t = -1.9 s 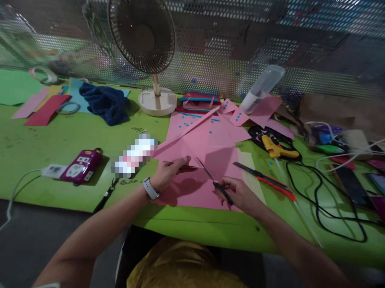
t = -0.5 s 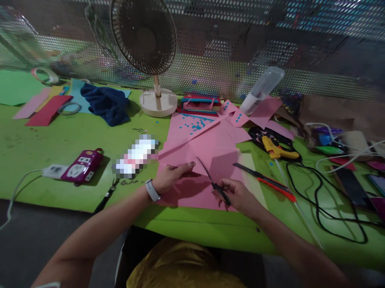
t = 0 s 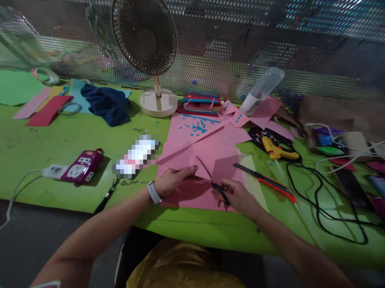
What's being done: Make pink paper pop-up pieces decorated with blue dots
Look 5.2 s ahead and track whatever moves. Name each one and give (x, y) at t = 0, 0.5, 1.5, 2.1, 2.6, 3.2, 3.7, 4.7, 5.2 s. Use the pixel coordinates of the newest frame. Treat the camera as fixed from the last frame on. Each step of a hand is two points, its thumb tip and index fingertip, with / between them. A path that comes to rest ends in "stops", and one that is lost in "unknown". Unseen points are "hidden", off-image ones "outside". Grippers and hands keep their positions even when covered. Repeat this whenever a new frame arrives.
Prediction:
black-handled scissors: (214, 183) (215, 184) (215, 182) (215, 182) (214, 182) (214, 181) (245, 157) (251, 152) (254, 153)
pink folded paper piece with long strip: (192, 151) (195, 154) (197, 158) (196, 158) (196, 157) (195, 158) (194, 149) (199, 169) (208, 174)
left hand: (198, 166)/(200, 175) (197, 175)/(197, 180) (202, 177)/(202, 184) (196, 183)/(197, 178) (196, 180)/(198, 178) (195, 184)/(199, 177) (189, 163)/(188, 165) (182, 175)/(183, 176) (192, 165)/(184, 163)
right hand: (208, 193)/(216, 194) (208, 191)/(216, 194) (208, 190)/(216, 192) (207, 190)/(214, 193) (208, 189)/(215, 192) (208, 188)/(213, 191) (242, 164)/(243, 165) (254, 152)/(253, 152) (218, 182)/(209, 174)

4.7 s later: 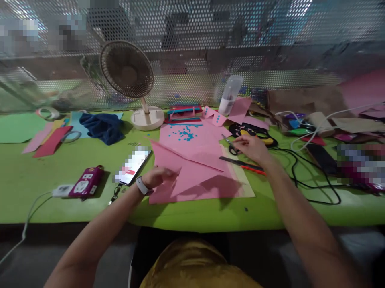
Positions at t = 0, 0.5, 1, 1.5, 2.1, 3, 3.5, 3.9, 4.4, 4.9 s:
pink folded paper piece with long strip: (185, 165) (195, 169) (197, 155) (196, 152) (191, 153) (191, 151) (190, 155) (204, 151) (199, 161) (193, 169)
left hand: (172, 173)/(173, 173) (180, 164)/(174, 163) (158, 143)/(174, 151) (197, 156)/(201, 157) (192, 159)/(197, 158) (195, 161)/(196, 167) (190, 156)/(191, 163) (205, 178)/(207, 169) (186, 165)/(192, 152) (179, 165)/(186, 164)
right hand: (232, 144)/(233, 145) (203, 173)/(196, 169) (207, 163)/(201, 160) (203, 169)/(195, 163) (200, 176)/(191, 172) (205, 163)/(203, 176) (204, 172)/(197, 168) (215, 160)/(212, 159) (213, 161)/(217, 162) (220, 164)/(211, 143)

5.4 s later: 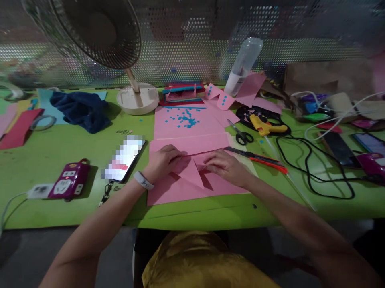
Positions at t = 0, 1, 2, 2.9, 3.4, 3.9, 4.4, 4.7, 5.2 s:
left hand: (183, 157)/(187, 153) (184, 166)/(190, 158) (185, 170)/(191, 165) (186, 171)/(196, 166) (189, 172)/(196, 165) (190, 174)/(197, 167) (192, 178)/(197, 172) (190, 177)/(190, 178) (189, 177)/(193, 174)
right hand: (205, 167)/(204, 169) (202, 158)/(207, 163) (203, 158)/(206, 162) (201, 156)/(204, 158) (201, 184)/(195, 164) (204, 187)/(197, 164) (205, 185)/(199, 165) (216, 159)/(219, 160) (204, 169)/(212, 173)

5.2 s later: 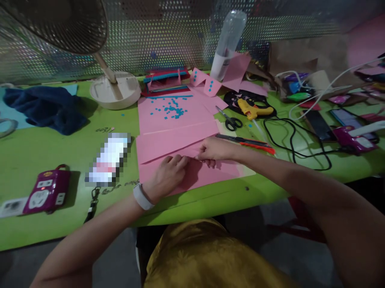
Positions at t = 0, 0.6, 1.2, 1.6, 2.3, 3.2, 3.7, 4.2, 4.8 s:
pink folded paper piece with long strip: (189, 152) (191, 151) (189, 154) (191, 153) (187, 155) (179, 155) stops
left hand: (182, 170)/(185, 167) (183, 170)/(184, 168) (189, 161)/(183, 162) (192, 163)/(183, 175) (178, 167)/(180, 148) (170, 161)/(178, 146) (169, 161)/(179, 146) (177, 168)/(177, 156) (176, 165)/(181, 160)
right hand: (197, 160)/(204, 163) (198, 161)/(212, 159) (195, 162)/(206, 160) (195, 162)/(208, 158) (195, 170)/(212, 171) (180, 161)/(183, 154) (182, 176)/(178, 167) (182, 170)/(182, 159) (188, 165)/(183, 160)

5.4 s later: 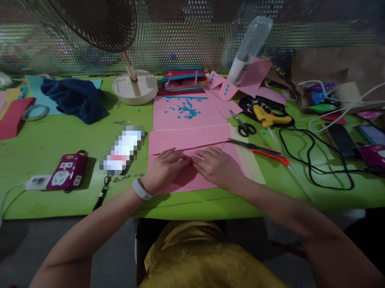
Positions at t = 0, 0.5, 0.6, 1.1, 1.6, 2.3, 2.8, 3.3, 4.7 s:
left hand: (184, 165)/(192, 162) (186, 172)/(194, 162) (188, 174)/(194, 163) (193, 177)/(194, 162) (192, 176)/(194, 161) (189, 175)/(192, 161) (180, 179)/(185, 166) (181, 180)/(185, 166) (191, 166)/(179, 177)
right hand: (197, 164)/(191, 160) (200, 163)/(194, 161) (202, 163)/(195, 161) (205, 163)/(197, 161) (205, 164)/(196, 160) (193, 184)/(193, 160) (194, 178)/(193, 161) (183, 167)/(193, 169) (189, 167)/(204, 166)

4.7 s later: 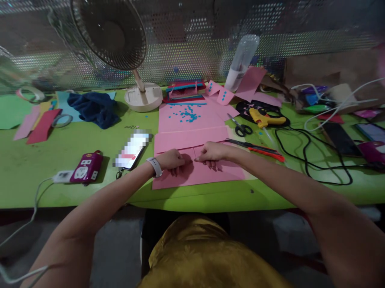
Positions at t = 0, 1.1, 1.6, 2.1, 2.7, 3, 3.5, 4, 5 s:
pink folded paper piece with long strip: (192, 152) (195, 153) (201, 156) stops
left hand: (192, 163)/(181, 172) (191, 165)/(196, 162) (195, 164)/(201, 159) (195, 164)/(199, 160) (198, 167)/(204, 154) (199, 168)/(204, 154) (199, 167)/(207, 155) (199, 167)/(207, 155) (201, 170)/(204, 156)
right hand: (190, 163)/(204, 163) (209, 162)/(203, 160) (212, 164)/(207, 162) (213, 159)/(210, 159) (209, 153)/(211, 155) (207, 150)/(210, 153) (209, 149)/(209, 151) stops

